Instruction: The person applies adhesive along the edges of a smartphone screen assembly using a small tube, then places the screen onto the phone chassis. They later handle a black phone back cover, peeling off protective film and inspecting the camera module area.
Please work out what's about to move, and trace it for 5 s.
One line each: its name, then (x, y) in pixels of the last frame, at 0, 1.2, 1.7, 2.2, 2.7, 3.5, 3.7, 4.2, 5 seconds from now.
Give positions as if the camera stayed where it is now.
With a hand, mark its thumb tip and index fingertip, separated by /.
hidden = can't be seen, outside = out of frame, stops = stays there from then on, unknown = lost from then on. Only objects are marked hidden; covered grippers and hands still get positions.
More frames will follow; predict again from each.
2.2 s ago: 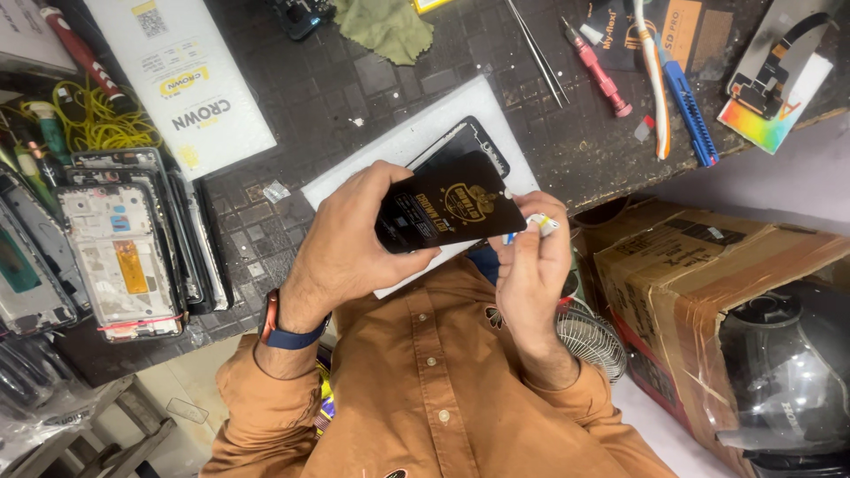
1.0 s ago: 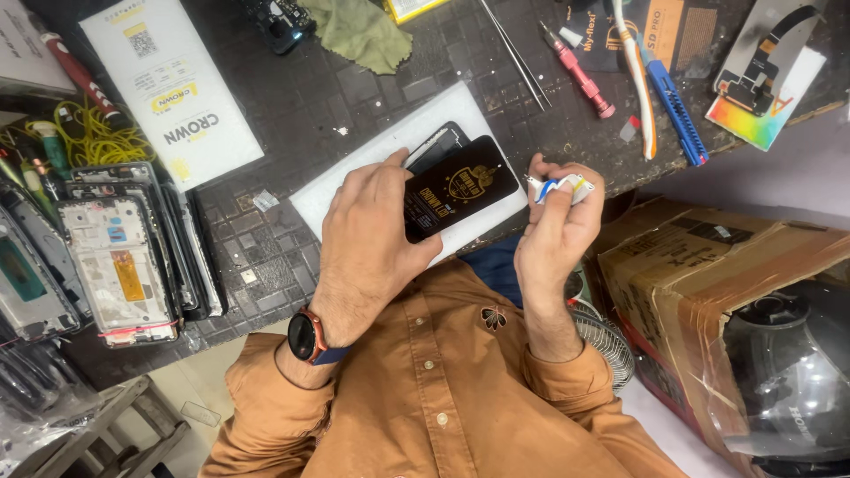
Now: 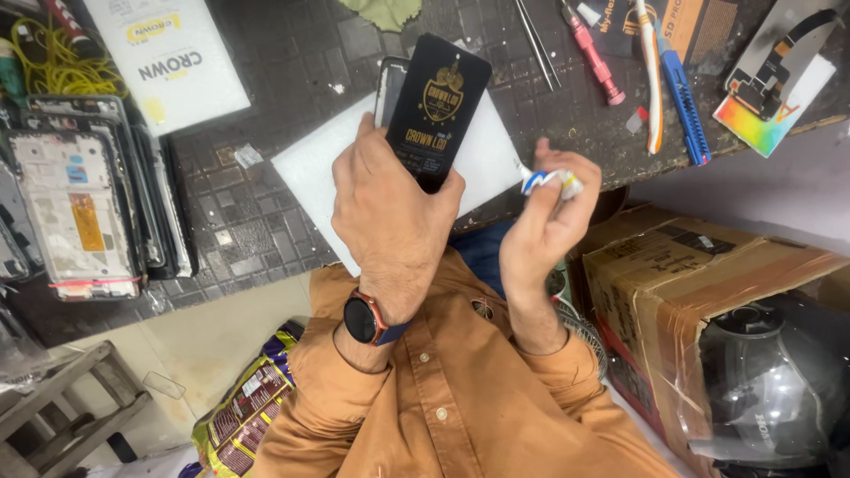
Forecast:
black Crown LCD phone screen: (433, 117) (417, 135) (432, 114) (437, 103) stops
phone chassis frame: (396, 122) hidden (419, 139) (417, 140) (408, 137) stops
blue and white glue tube: (550, 182) (514, 128) (479, 274) (410, 274) (391, 246) (388, 237) stops
left hand: (446, 174)/(375, 124) (407, 98)/(403, 97) (425, 68)/(422, 61) (429, 58)/(419, 32) (428, 56)/(411, 27) stops
right hand: (551, 175)/(545, 163) (519, 122)/(504, 118) (466, 274)/(467, 253) (417, 266)/(403, 249) (391, 226)/(382, 222) (382, 216)/(380, 213) (376, 217)/(379, 213) (372, 219)/(376, 214) (372, 222)/(376, 218)

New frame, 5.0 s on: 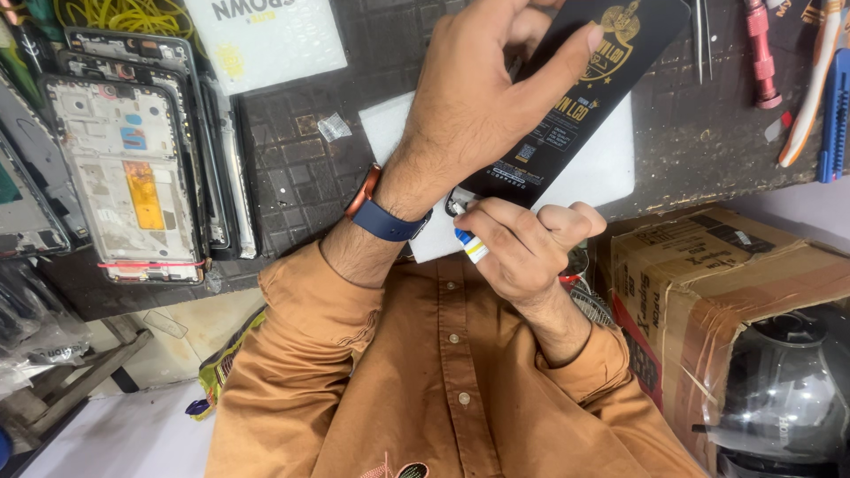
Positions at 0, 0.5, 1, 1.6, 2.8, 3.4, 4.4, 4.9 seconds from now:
black Crown LCD phone screen: (575, 92) (572, 92) (573, 92) (570, 91) (562, 89) stops
blue and white glue tube: (471, 244) (471, 249) (473, 250) (474, 252) (479, 252) (476, 252) (485, 253) (490, 257)
left hand: (588, 39)/outside (584, 41)/(550, 34) (589, 40)/(546, 47) (587, 40)/(532, 67) (583, 33)/(512, 78) (583, 35)/(520, 78) (577, 39)/(541, 54) (576, 37)/(534, 62)
right hand: (456, 222)/(462, 218) (457, 226)/(462, 222) (459, 227)/(461, 225) (460, 228)/(462, 228) (463, 225)/(467, 231) (460, 225)/(464, 232) (473, 227)/(474, 231) (478, 227)/(477, 235)

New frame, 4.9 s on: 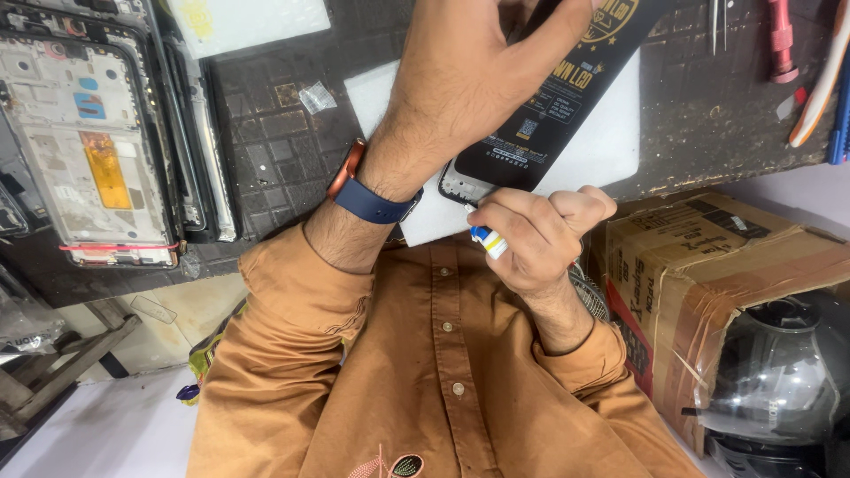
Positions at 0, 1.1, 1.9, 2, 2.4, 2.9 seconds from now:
black Crown LCD phone screen: (566, 62) (557, 69) (556, 73) stops
blue and white glue tube: (489, 240) (498, 243) (504, 245) (504, 246) (508, 246) (513, 247)
left hand: outside/(541, 26) (582, 2)/(553, 13) (582, 5)/(548, 20) (580, 7)/(548, 24) (578, 6)/(541, 33) (575, 9)/(540, 29)
right hand: (476, 209)/(476, 217) (488, 222)/(486, 219) (493, 223)/(492, 221) (493, 224)/(492, 222) (493, 222)/(496, 223) (499, 222)/(502, 226)

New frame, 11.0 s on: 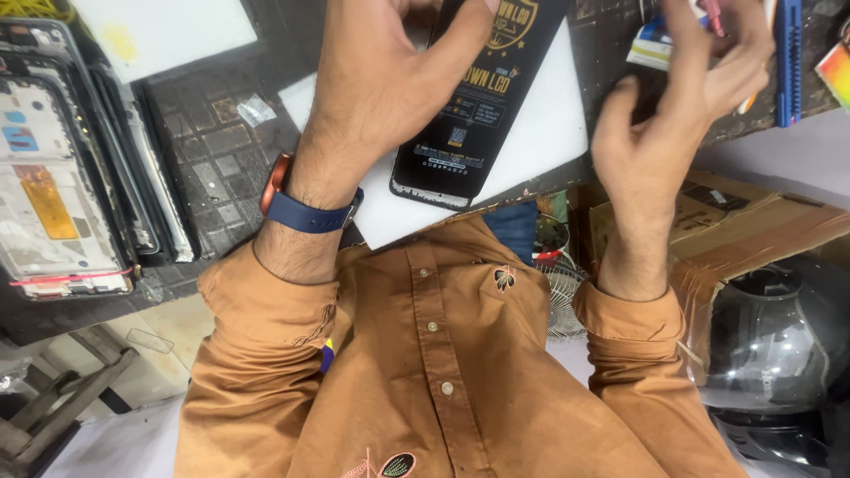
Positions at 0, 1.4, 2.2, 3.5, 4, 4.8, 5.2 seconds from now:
black Crown LCD phone screen: (481, 82) (475, 94) (469, 98) (465, 96) (469, 96) (475, 93) (501, 98)
phone chassis frame: (466, 98) (468, 93) (464, 98) (463, 97) (467, 98) (473, 95) (494, 98)
right hand: (632, 87)/outside (528, 46)/outside (511, 62)/(535, 2) (496, 65)/outside (488, 82)/outside (481, 90)/outside (512, 101)/(566, 1)

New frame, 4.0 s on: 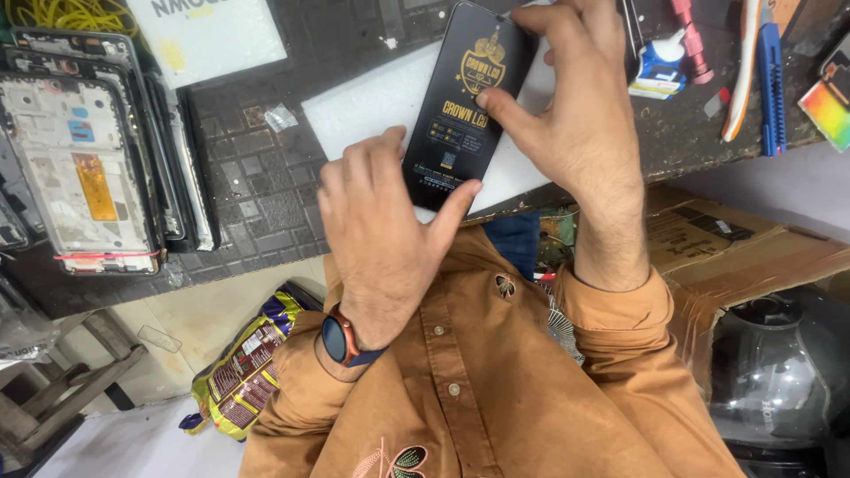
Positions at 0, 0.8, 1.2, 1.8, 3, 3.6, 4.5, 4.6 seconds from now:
black Crown LCD phone screen: (469, 109) (475, 107) (497, 111) (548, 207) hidden hidden hidden hidden
phone chassis frame: (467, 110) (473, 109) (491, 111) (540, 196) (456, 178) (418, 219) (469, 209) (465, 209)
left hand: (472, 188)/(393, 132) (497, 170)/(414, 110) (503, 147)/(440, 89) (503, 217)/(507, 179) (419, 194)/(405, 171) (421, 223)/(398, 201) (447, 223)/(437, 205) (445, 223)/(434, 204)
right hand: (487, 98)/(524, 24) (481, 105)/(529, 20) (508, 115)/(557, 30) (636, 177)/(636, 144) (511, 173)/(516, 154) (471, 199)/(465, 184) (513, 235)/(521, 180) (509, 232)/(518, 183)

